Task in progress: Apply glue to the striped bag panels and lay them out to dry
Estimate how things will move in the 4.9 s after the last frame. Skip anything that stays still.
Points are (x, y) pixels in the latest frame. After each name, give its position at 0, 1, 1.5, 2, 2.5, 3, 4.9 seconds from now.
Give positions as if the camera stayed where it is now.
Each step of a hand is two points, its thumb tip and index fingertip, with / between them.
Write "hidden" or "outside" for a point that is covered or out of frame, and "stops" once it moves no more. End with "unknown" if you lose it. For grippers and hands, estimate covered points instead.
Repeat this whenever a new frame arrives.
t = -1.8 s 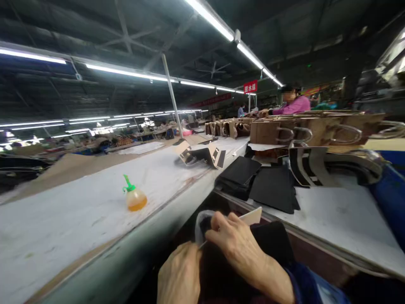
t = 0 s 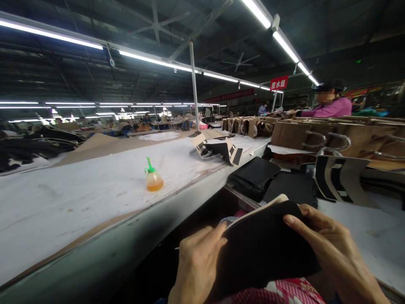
black-lined bag panel with wrapped handle: (263, 249) (264, 249) (262, 264) (261, 264) (266, 266) (275, 272) (352, 238)
left hand: (217, 236)/(226, 221) (222, 236)/(234, 228) (232, 237)/(245, 239) (229, 241)/(242, 244) (241, 234)/(255, 234) (247, 234)/(261, 240) unknown
right hand: (279, 218)/(286, 222) (278, 211)/(280, 218) (271, 224)/(281, 239) (271, 224)/(277, 241) (271, 226)/(278, 243) (267, 231)/(281, 235) outside

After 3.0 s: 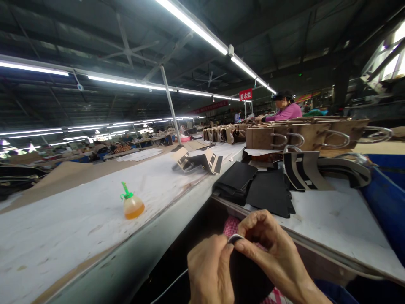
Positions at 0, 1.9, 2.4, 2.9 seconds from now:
black-lined bag panel with wrapped handle: (246, 274) (307, 223) hidden hidden
right hand: (235, 236)/(248, 236) (355, 210)/(355, 221) (246, 173)/(246, 175) (201, 176)/(202, 171)

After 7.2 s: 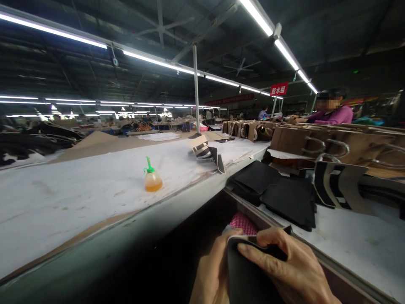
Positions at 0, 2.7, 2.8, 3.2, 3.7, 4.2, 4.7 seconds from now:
beige panel with black stripes: (233, 241) (264, 237) (265, 235) (271, 216) (251, 234) (274, 211) (256, 211)
black lining sheet: (254, 277) (266, 286) (268, 286) (267, 268) (253, 282) (249, 273) (235, 260)
right hand: (248, 248)/(242, 247) (260, 232)/(251, 234) (259, 230)/(247, 235) (229, 234)/(223, 243) (253, 233)/(247, 228) (243, 228)/(237, 233) (242, 235)/(234, 225)

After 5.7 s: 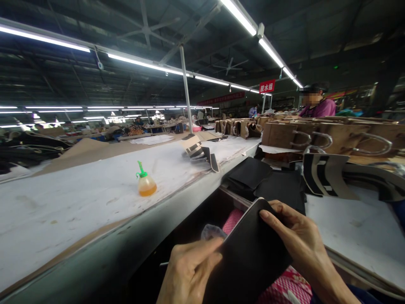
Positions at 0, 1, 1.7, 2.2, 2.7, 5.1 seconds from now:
beige panel with black stripes: (244, 216) (247, 218) (249, 225) (250, 226) (273, 251) (235, 234)
black lining sheet: (250, 253) (255, 258) (257, 266) (257, 264) (258, 267) (238, 251)
left hand: (214, 249)/(225, 259) (228, 243)/(237, 232) (225, 243)/(233, 249) (233, 233)/(246, 235) (228, 212)/(233, 223) unknown
right hand: (259, 210)/(269, 222) (256, 221)/(261, 234) (262, 225)/(268, 241) (261, 228)/(269, 246) (277, 217)/(260, 221) (280, 240)/(277, 247)

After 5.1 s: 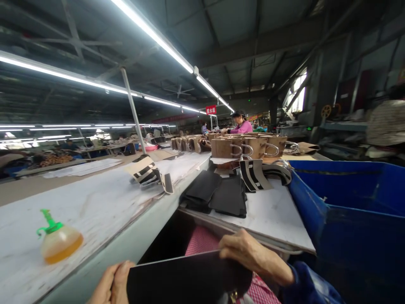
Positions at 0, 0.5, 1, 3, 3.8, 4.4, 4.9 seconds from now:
beige panel with black stripes: (161, 181) (161, 181) (157, 179) (147, 267) (167, 270) (184, 251) (179, 255)
black lining sheet: (229, 195) (229, 195) (229, 195) (229, 195) (248, 226) (200, 290) (197, 295)

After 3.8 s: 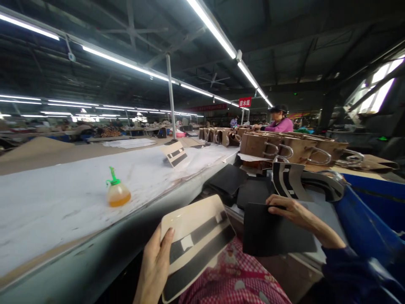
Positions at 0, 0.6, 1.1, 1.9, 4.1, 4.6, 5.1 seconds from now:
beige panel with black stripes: (196, 241) (221, 230) (222, 231) (217, 232) (228, 232) (219, 231) (212, 231)
black lining sheet: (278, 230) (231, 269) (229, 271) (231, 270) (224, 278) (213, 273) (216, 267)
left hand: (172, 224)/(174, 218) (199, 257)/(195, 232) (200, 253)/(199, 230) (201, 254)/(203, 230) unknown
right hand: (266, 207)/(270, 212) (217, 257)/(202, 252) (221, 248)/(201, 240) (219, 247)/(202, 239) (223, 237)/(224, 231) (222, 225)/(222, 222) (212, 228)/(208, 234)

